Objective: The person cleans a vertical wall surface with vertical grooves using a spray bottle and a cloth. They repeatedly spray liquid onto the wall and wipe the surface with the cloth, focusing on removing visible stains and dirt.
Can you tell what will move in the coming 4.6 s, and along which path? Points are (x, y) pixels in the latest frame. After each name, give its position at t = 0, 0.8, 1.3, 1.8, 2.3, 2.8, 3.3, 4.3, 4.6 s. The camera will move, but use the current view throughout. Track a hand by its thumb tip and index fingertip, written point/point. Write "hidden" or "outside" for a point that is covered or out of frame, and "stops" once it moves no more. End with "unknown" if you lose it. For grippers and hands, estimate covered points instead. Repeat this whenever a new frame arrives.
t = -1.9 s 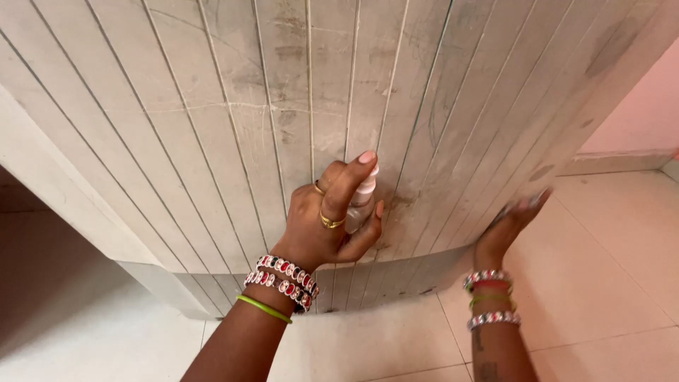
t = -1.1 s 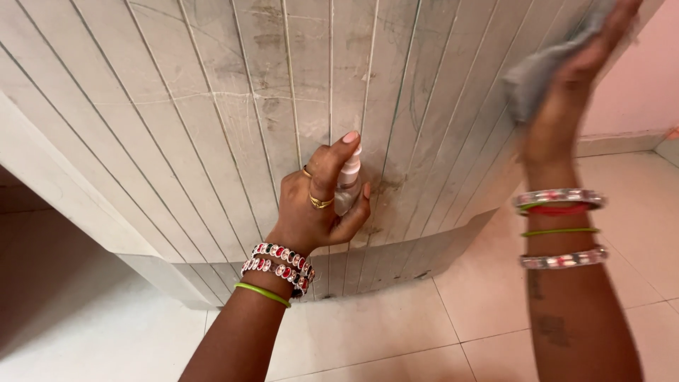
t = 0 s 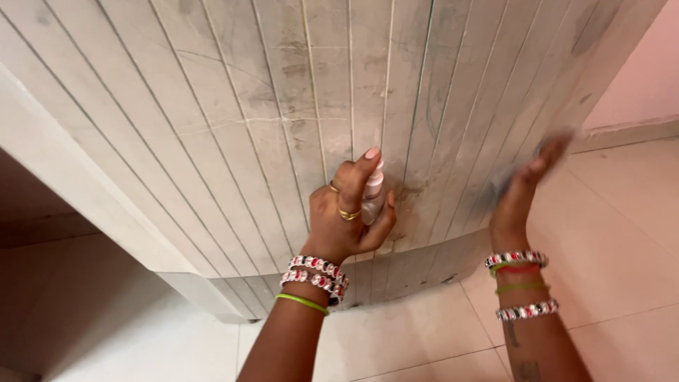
clear spray bottle with white nozzle: (372, 194) (196, 285) (181, 296) (163, 297) (160, 302) (152, 301) (144, 304) (93, 318) (141, 302)
grey cleaning cloth: (509, 183) (465, 184) (301, 229) (316, 145) (253, 254) (232, 139) (224, 268) (181, 276) (270, 299)
left hand: (387, 194)/(373, 152) (220, 274)/(171, 257) (204, 292)/(158, 270) (183, 294)/(144, 268) (180, 298)/(140, 271) (171, 296)/(127, 270) (166, 297)/(119, 272) (113, 302)/(57, 290) (161, 296)/(120, 267)
right hand: (548, 169)/(576, 137) (434, 202)/(482, 157) (259, 283)/(247, 240) (260, 218)/(261, 156) (232, 293)/(206, 264) (183, 212)/(181, 148) (216, 296)/(184, 279) (173, 304)/(149, 284) (272, 315)/(244, 303)

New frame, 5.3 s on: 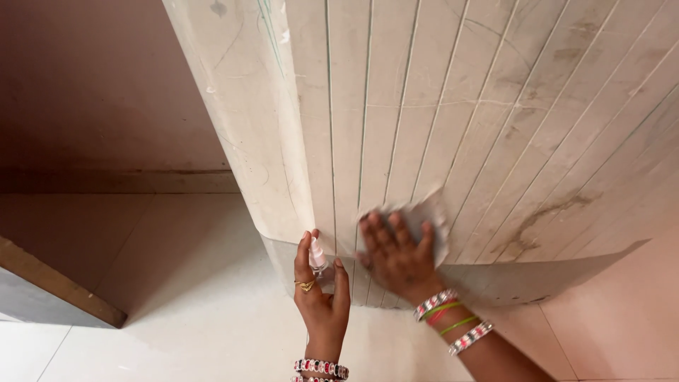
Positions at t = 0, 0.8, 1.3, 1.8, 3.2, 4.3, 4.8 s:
clear spray bottle with white nozzle: (320, 265) (328, 262) (335, 267) (364, 260) (361, 269) (367, 266) (418, 228)
grey cleaning cloth: (412, 225) (509, 113) (434, 263) (614, 126) (459, 210) (403, 190) (449, 206)
left hand: (336, 263)/(305, 231) (339, 259)/(311, 231) (345, 264)/(324, 236) (365, 264)/(361, 231) (368, 271)/(356, 237) (386, 260)/(349, 225) (445, 229)/(410, 193)
right hand: (359, 253)/(364, 220) (416, 174)/(452, 115) (410, 283)/(397, 259) (517, 180)/(577, 135) (413, 254)/(410, 214) (381, 244)/(374, 201) (438, 275)/(449, 227)

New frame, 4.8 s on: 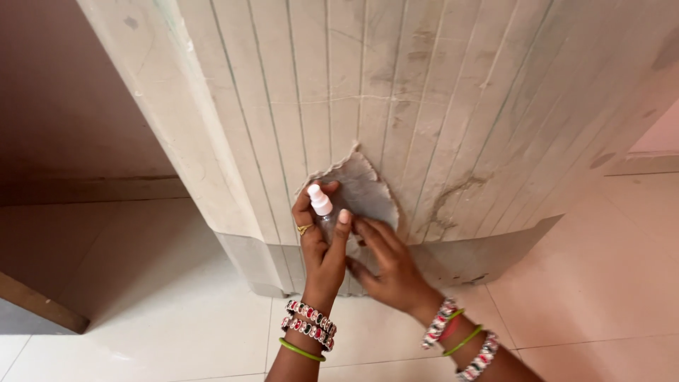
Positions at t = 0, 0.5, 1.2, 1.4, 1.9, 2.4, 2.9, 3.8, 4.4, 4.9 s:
clear spray bottle with white nozzle: (325, 214) (452, 239) (590, 97) (584, 104) (585, 105) (576, 120) (550, 154) (539, 166) stops
grey cleaning cloth: (353, 194) (357, 158) (422, 108) (404, 192) (345, 32) (436, 186) (305, 41) (281, 100) (406, 214) (285, 74)
left hand: (346, 215)/(318, 184) (385, 185)/(382, 149) (469, 152)/(470, 105) (433, 224)/(437, 189) (398, 63)/(389, 20) (457, 220)/(472, 182) (363, 68)/(331, 5) (333, 123)/(292, 76) (413, 239)/(430, 216) (353, 119)/(316, 58)
right hand: (350, 257)/(353, 213) (441, 243)/(477, 193) (554, 104)/(651, 49) (549, 107)/(644, 63) (551, 105)/(644, 63) (546, 119)/(637, 80) (525, 144)/(613, 103) (513, 156)/(594, 123) stops

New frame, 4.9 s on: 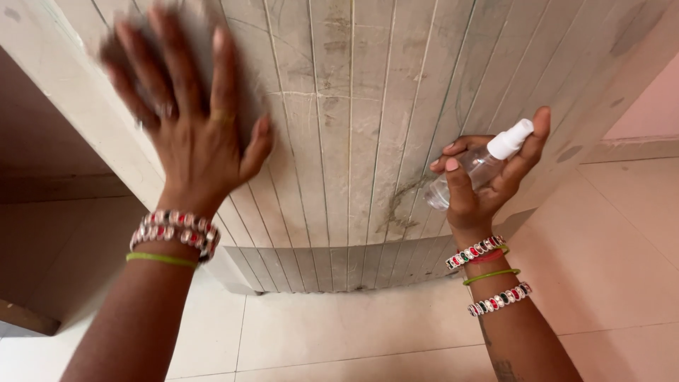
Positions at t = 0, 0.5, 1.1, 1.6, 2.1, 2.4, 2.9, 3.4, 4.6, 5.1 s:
clear spray bottle with white nozzle: (477, 167) (475, 170) (478, 173) (476, 171) (471, 174) (472, 170) (474, 171) (475, 175) (401, 182) (402, 187)
grey cleaning cloth: (182, 69) (347, 203) (295, 217) (280, 161) (236, 222) (202, 114) (354, 167) (155, 167) (200, 46) (189, 241)
left hand: (272, 119)/(224, 49) (380, 226)/(384, 194) (328, 237)/(331, 209) (323, 169)/(288, 134) (266, 224)/(218, 202) (252, 122)/(181, 100) (381, 195)/(386, 157) (192, 166)/(131, 145) (272, 71)/(223, 14) (208, 238)/(167, 225)
right hand: (451, 156)/(539, 119) (453, 158)/(539, 127) (451, 157)/(540, 125) (446, 160)/(536, 127) (445, 161)/(534, 130) (446, 157)/(534, 131) (448, 164)/(539, 134) (450, 166)/(542, 141) (380, 178)/(428, 130) (381, 183)/(441, 143)

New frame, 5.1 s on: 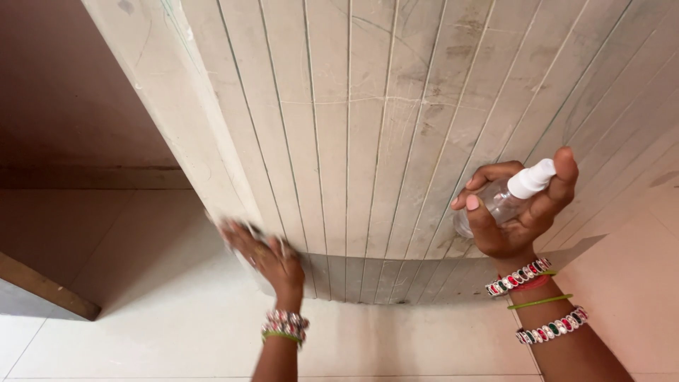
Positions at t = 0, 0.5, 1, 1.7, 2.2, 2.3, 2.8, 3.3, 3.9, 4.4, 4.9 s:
clear spray bottle with white nozzle: (502, 198) (499, 197) (503, 197) (502, 197) (500, 203) (500, 204) (500, 202) (500, 203) (510, 204) (524, 204) (631, 234)
grey cleaning cloth: (255, 238) (222, 150) (500, 54) (252, 221) (232, 212) (207, 167) (272, 271) (319, 223) (337, 236) (410, 216) (412, 194)
left hand: (273, 236)/(234, 220) (259, 157)/(210, 125) (524, 110)/(565, 36) (270, 219)/(230, 202) (254, 210)/(211, 194) (234, 175)/(186, 150) (261, 264)/(241, 264) (353, 238)/(322, 210) (367, 247)/(353, 217) (442, 238)/(450, 204) (435, 222)/(467, 188)
right hand: (473, 193)/(562, 154) (468, 189)/(550, 150) (473, 194)/(556, 154) (473, 192)/(562, 160) (473, 196)/(559, 164) (473, 197)/(561, 167) (473, 198)/(560, 170) (470, 197)/(557, 166) (478, 198)/(561, 161) (487, 204)/(563, 151) (595, 218)/outside

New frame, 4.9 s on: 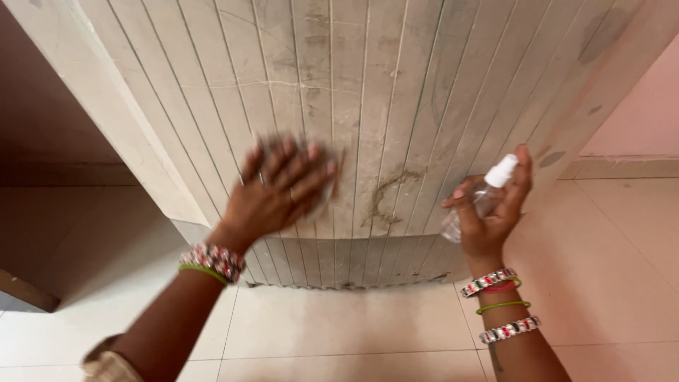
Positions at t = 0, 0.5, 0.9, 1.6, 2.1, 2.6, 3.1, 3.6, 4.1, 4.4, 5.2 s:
clear spray bottle with white nozzle: (480, 199) (516, 192) (507, 206) (586, 209) (611, 226) (539, 255) (564, 284) (528, 279) (565, 290) (567, 304) (558, 301)
grey cleaning cloth: (297, 170) (460, 110) (401, 187) (558, 96) (499, 139) (605, 71) (510, 218) (511, 215) (512, 213) (419, 273) (523, 162)
left hand: (326, 196)/(338, 162) (476, 144)/(502, 102) (405, 213)/(439, 193) (555, 140)/(593, 102) (500, 188)/(547, 151) (577, 130)/(630, 91) (483, 243)/(515, 227) (580, 87)/(624, 39) (490, 244)/(519, 226) (412, 287)/(438, 276) (516, 198)/(549, 170)
right hand: (454, 188)/(515, 149) (492, 182)/(559, 143) (483, 200)/(540, 158) (561, 194)/(654, 163) (585, 216)/outside (533, 238)/(605, 228) (547, 268)/(629, 251) (506, 268)/(580, 243) (542, 279)/(632, 265) (542, 290)/(638, 273) (535, 289)/(623, 265)

